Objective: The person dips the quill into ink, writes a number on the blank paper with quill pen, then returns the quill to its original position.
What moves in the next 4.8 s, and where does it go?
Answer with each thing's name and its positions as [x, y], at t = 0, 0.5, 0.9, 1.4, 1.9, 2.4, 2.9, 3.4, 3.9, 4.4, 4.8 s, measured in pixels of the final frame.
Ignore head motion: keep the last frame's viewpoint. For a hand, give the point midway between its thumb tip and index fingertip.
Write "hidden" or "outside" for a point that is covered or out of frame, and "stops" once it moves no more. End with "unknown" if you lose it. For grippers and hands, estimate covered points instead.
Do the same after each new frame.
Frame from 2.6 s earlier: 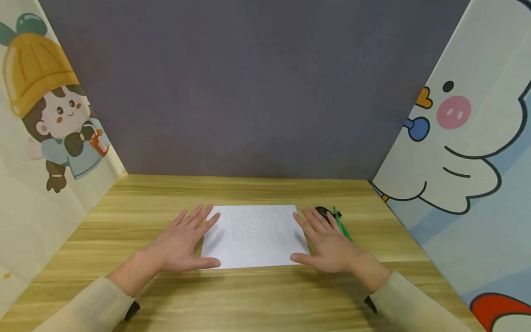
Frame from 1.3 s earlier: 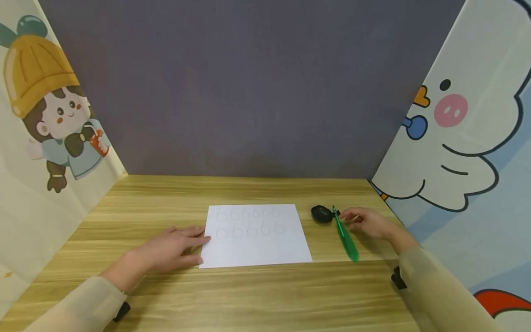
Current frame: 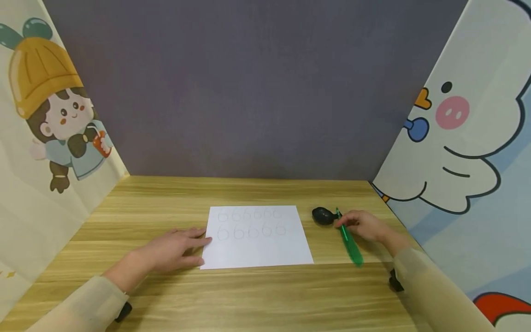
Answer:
green feather quill pen: [349, 240] [350, 237] [363, 223] [355, 215] [319, 219] [286, 221] [263, 227] [252, 231] stops
right hand: [344, 228] [348, 226] [348, 222] [335, 217] [300, 220] [267, 226] [246, 233] [237, 237] stops

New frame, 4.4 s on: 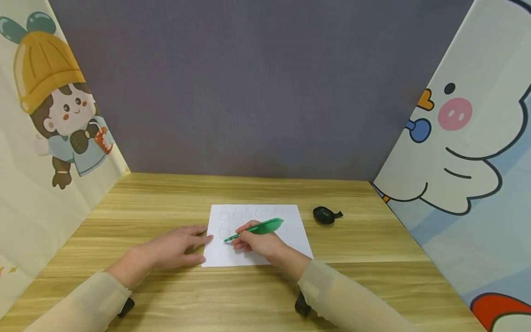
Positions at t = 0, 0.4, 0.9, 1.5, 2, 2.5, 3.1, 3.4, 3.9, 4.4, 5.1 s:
right hand: [238, 236] [238, 237] [238, 236] [237, 237] [235, 239] [233, 243] [232, 247] [232, 249] [235, 251] [239, 251] [245, 247]

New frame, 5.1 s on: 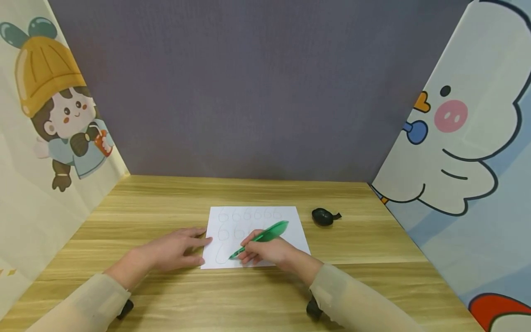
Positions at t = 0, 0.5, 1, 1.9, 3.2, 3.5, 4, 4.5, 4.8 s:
green feather quill pen: [261, 238] [260, 236] [256, 233] [250, 233] [320, 218] [331, 219] [342, 218] [340, 223] [349, 227]
right hand: [244, 249] [243, 245] [239, 243] [234, 243] [302, 221] [314, 221] [323, 218] [339, 206] [343, 209]

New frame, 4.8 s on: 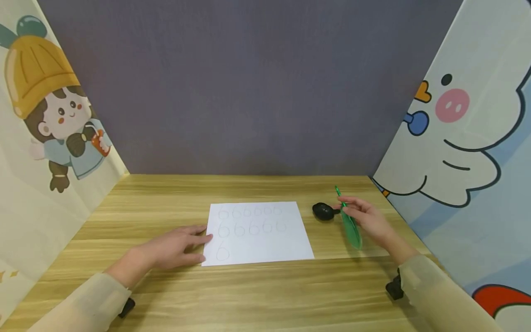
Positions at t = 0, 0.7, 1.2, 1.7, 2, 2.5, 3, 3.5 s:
green feather quill pen: [349, 221] [350, 228] [350, 230] [351, 233] [351, 234] [350, 234] [350, 235] hidden
right hand: [343, 203] [349, 216] [348, 220] [348, 221] [347, 222] stops

